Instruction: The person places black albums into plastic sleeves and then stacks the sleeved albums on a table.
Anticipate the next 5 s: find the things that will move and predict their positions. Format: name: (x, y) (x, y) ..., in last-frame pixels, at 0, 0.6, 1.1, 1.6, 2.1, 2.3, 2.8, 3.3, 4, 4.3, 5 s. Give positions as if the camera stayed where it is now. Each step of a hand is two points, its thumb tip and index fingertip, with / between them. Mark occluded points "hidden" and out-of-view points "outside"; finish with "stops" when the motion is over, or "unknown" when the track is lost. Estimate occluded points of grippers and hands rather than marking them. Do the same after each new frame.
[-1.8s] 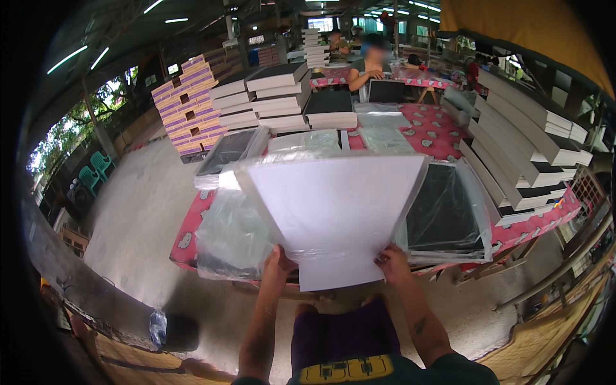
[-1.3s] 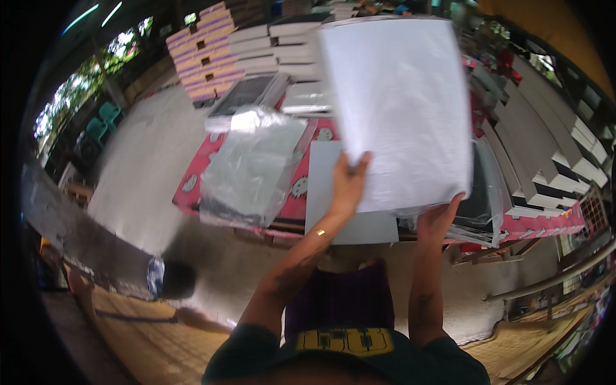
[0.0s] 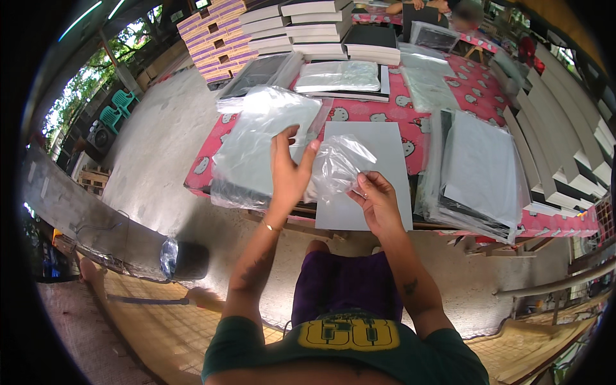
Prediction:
black board with white back: (371, 171) (371, 171) (371, 171) (371, 171) (371, 171) (371, 171) (371, 171) (371, 171) (368, 171) (368, 171) (367, 128)
clear plastic sleeve: (339, 166) (364, 193) (382, 164) (353, 175) (383, 233) (405, 212) (381, 209) (384, 225) (361, 231) (366, 225) (369, 100)
left hand: (318, 142)/(312, 144) (304, 196)/(315, 188) (334, 183)/(350, 181) (291, 169)/(291, 141) (338, 215)/(340, 213) (340, 184)/(354, 208) (309, 188)/(320, 188) (312, 213)/(316, 213) (316, 225)/(313, 215) (320, 222)/(317, 215) (288, 119)/(295, 106)
right hand: (363, 177)/(361, 176) (398, 175)/(395, 158) (417, 163)/(423, 152) (404, 176)/(408, 170) (454, 202)/(433, 194) (475, 213)/(456, 200) (457, 195)/(432, 188) (470, 209)/(446, 197) (411, 235)/(416, 224) (415, 226)/(418, 224) (451, 132)/(441, 118)

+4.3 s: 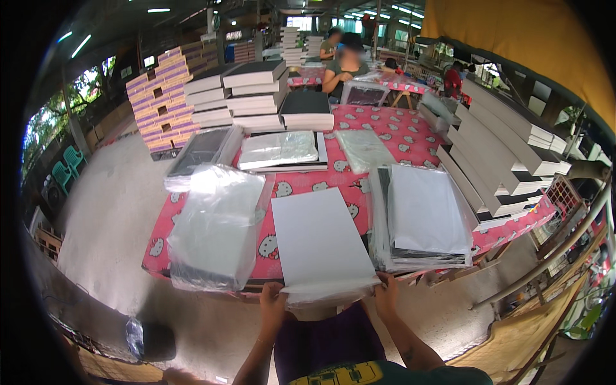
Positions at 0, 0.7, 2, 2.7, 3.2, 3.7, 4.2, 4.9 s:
black board with white back: (321, 239) (319, 203) (311, 203) (281, 162) (326, 157) (413, 203) (419, 213) (408, 212)
clear plastic sleeve: (329, 289) (317, 179) (311, 203) (282, 162) (326, 157) (412, 203) (418, 213) (407, 213)
left hand: (285, 293)/(281, 288) (246, 205)/(250, 191) (263, 266)/(263, 258) (257, 249)/(254, 232) (296, 241)/(301, 245) (371, 243)/(372, 250) (380, 231)/(370, 231) (387, 206)/(379, 215)
right hand: (376, 279)/(378, 276) (394, 193)/(383, 182) (370, 244)/(366, 243) (376, 255)/(367, 257) (409, 216)/(409, 205) (453, 231)/(455, 230) (468, 214)/(475, 209) (443, 212)/(436, 220)

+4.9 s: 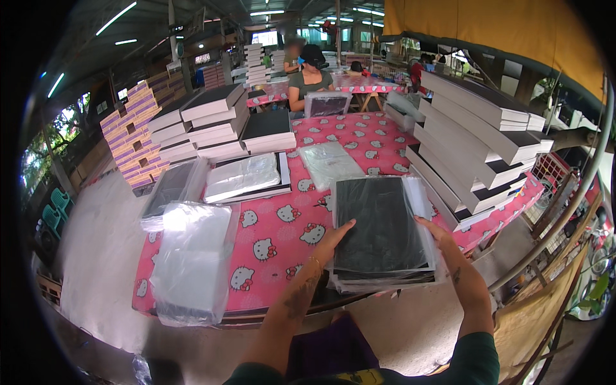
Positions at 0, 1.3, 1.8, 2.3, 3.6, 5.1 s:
black board with white back: (377, 225) (307, 234) (310, 234) (306, 246) (309, 249) (304, 253)
clear plastic sleeve: (377, 225) (307, 234) (310, 234) (306, 246) (309, 249) (304, 253)
stack of plastic-sleeved black boards: (382, 233) (306, 227) (300, 234) (306, 244) (318, 248) (296, 267)
left hand: (352, 223)/(348, 232) (269, 253)/(262, 229) (282, 115)/(277, 91) (290, 184)/(265, 149) (299, 154)/(289, 148) (241, 254)/(237, 212)
right hand: (416, 219)/(412, 226) (365, 239)/(377, 205) (366, 233)/(377, 202) (412, 171)/(439, 79) (311, 143)/(316, 80) (316, 210)/(315, 167)

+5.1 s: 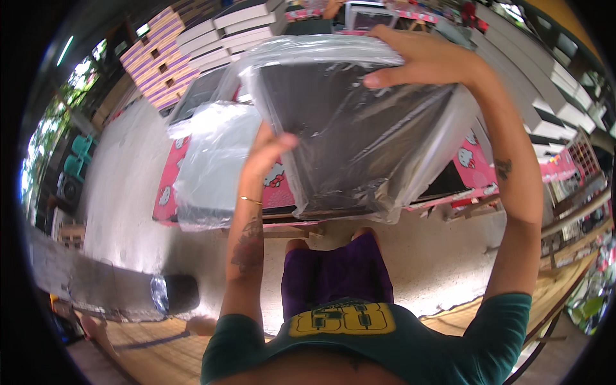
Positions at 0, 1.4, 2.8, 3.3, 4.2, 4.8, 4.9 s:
black board with white back: (351, 135) (338, 133) (352, 113) (349, 102) (200, 68) (209, 82) (203, 88)
clear plastic sleeve: (351, 135) (338, 132) (350, 112) (347, 101) (198, 66) (208, 79) (202, 86)
stack of plastic-sleeved black boards: (354, 127) (342, 120) (353, 108) (348, 96) (200, 73) (208, 87) (202, 94)
left hand: (280, 130)/(278, 93) (289, 133)/(282, 114) (311, 136)/(293, 118) (310, 162)/(290, 144) (200, 79)/(199, 84) (213, 88)/(219, 94) (204, 94)/(210, 100)
right hand: (374, 82)/(372, 47) (472, 102)/(442, 80) (389, 150)/(396, 135) (382, 159)/(388, 145) (226, 64)/(229, 64) (240, 63)/(241, 73) (238, 77)/(251, 81)

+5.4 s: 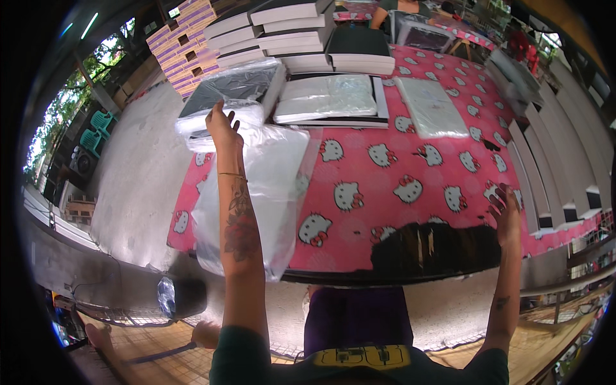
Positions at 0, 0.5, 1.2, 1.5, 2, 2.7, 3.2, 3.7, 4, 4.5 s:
bundle of unsleeved black boards: (585, 111) (585, 111) (583, 107) (579, 104) (579, 109) (428, 117) (377, 160) (382, 154) (377, 159) (366, 122)
left hand: (220, 100)/(219, 104) (351, 124)/(341, 116) (570, 131)/(557, 123) (593, 115)/(577, 113) (593, 107)/(585, 108) (365, 248)/(378, 200) (341, 226)/(339, 196) (352, 219)/(339, 189) (344, 219)/(332, 193) (348, 211)/(303, 194)
right hand: (510, 189)/(502, 184) (612, 220)/(611, 209) unknown

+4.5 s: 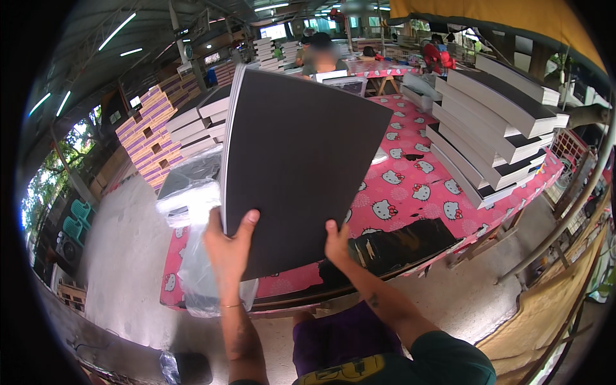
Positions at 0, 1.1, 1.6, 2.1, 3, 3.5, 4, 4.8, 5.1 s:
bundle of unsleeved black boards: (294, 173) (220, 169) (222, 214) (256, 215) (283, 200) (274, 208) (286, 285) (373, 284) (364, 281)
left hand: (255, 210)/(236, 212) (182, 255)/(180, 241) (205, 283)/(213, 255) (229, 279)/(234, 255) (233, 244)/(214, 245) (219, 254)/(218, 252) (346, 326)/(342, 310) (345, 328)/(329, 305) (334, 322)/(322, 305)
right hand: (327, 219)/(332, 211) (298, 207)/(307, 190) (296, 234)/(315, 193) (317, 245)/(341, 212) (312, 241)/(305, 243) (319, 237)/(320, 230) (332, 277)/(340, 215) (421, 253)/(443, 213) (411, 249)/(413, 236)

